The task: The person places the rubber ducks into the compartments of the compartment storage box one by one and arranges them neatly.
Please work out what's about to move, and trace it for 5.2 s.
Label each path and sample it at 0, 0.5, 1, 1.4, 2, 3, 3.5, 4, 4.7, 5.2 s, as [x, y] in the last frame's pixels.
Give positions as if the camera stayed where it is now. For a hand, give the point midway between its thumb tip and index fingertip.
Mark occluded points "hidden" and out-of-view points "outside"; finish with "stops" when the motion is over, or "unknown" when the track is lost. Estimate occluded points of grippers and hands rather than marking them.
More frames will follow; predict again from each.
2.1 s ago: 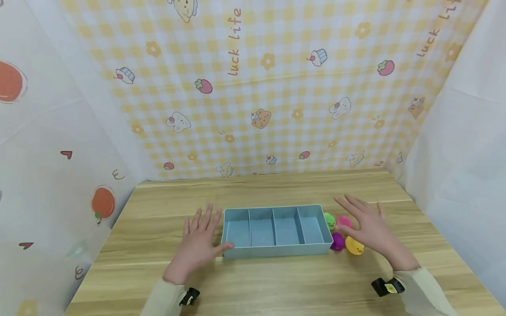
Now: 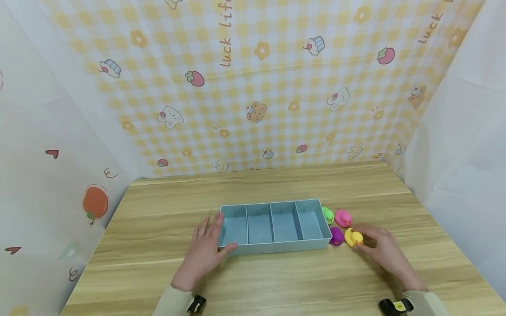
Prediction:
yellow rubber duck: [353, 238] [356, 232] [349, 226] [339, 222] [322, 218] [286, 217] [269, 217] [251, 218] [233, 224] [230, 228]
right hand: [353, 241] [355, 235] [349, 228] [338, 224] [319, 220] [283, 220] [266, 220] [247, 222] [227, 226] [226, 232]

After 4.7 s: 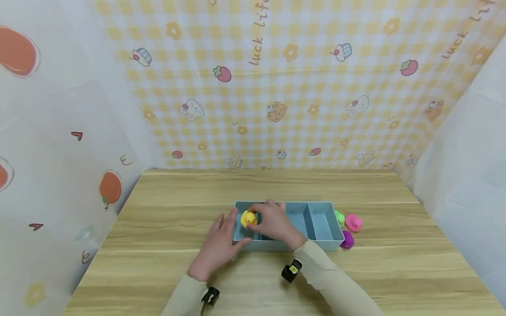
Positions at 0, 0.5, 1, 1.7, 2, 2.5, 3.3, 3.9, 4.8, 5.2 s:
right hand: [244, 222] [241, 227] [243, 229] [241, 225] [245, 223] [259, 217] [290, 215] [323, 216] [344, 237] [341, 240]

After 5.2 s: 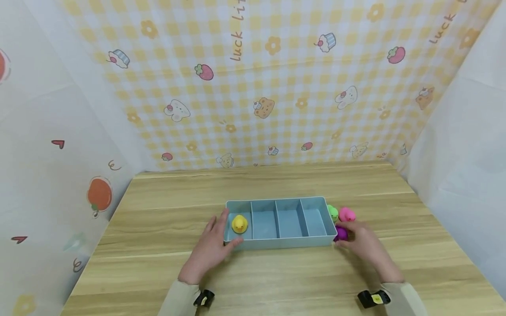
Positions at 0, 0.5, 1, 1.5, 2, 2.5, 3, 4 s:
purple rubber duck: [341, 233] [341, 233] [343, 232] [347, 231] [348, 222] [339, 217] [323, 218] [296, 217]
right hand: [334, 236] [333, 236] [337, 235] [343, 232] [345, 224] [335, 218] [319, 220] [290, 221]

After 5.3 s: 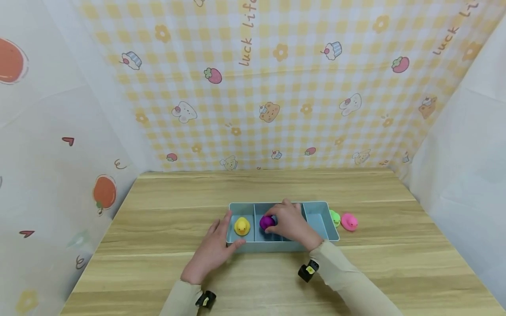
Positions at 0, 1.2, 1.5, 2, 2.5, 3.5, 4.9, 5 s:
right hand: [262, 228] [261, 228] [265, 221] [279, 217] [299, 214] [344, 215] [350, 220] [350, 219]

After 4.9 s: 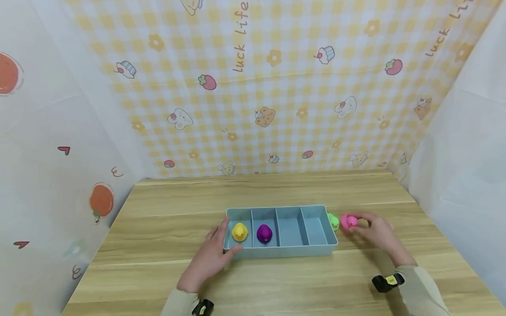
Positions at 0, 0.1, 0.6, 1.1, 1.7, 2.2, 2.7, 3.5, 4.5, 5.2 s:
pink rubber duck: [349, 222] [349, 220] [346, 216] [334, 215] [315, 217] [299, 221] [291, 225] [288, 229] stops
right hand: [348, 223] [348, 222] [344, 218] [331, 217] [313, 221] [297, 225] [287, 230] [285, 233] [304, 220] [327, 217]

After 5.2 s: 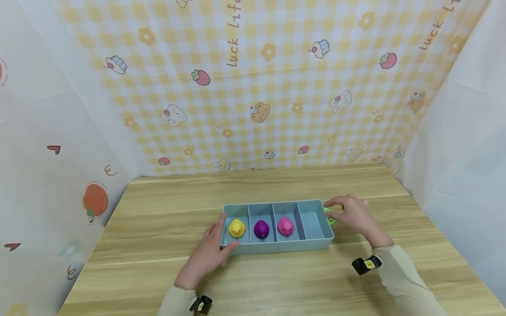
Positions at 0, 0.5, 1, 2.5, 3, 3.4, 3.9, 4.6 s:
green rubber duck: [329, 216] [329, 216] [330, 215] [334, 204] [328, 203] [321, 206] [316, 214] [311, 222]
right hand: [323, 212] [327, 215] [326, 216] [331, 205] [327, 205] [320, 209] [313, 218] [307, 227]

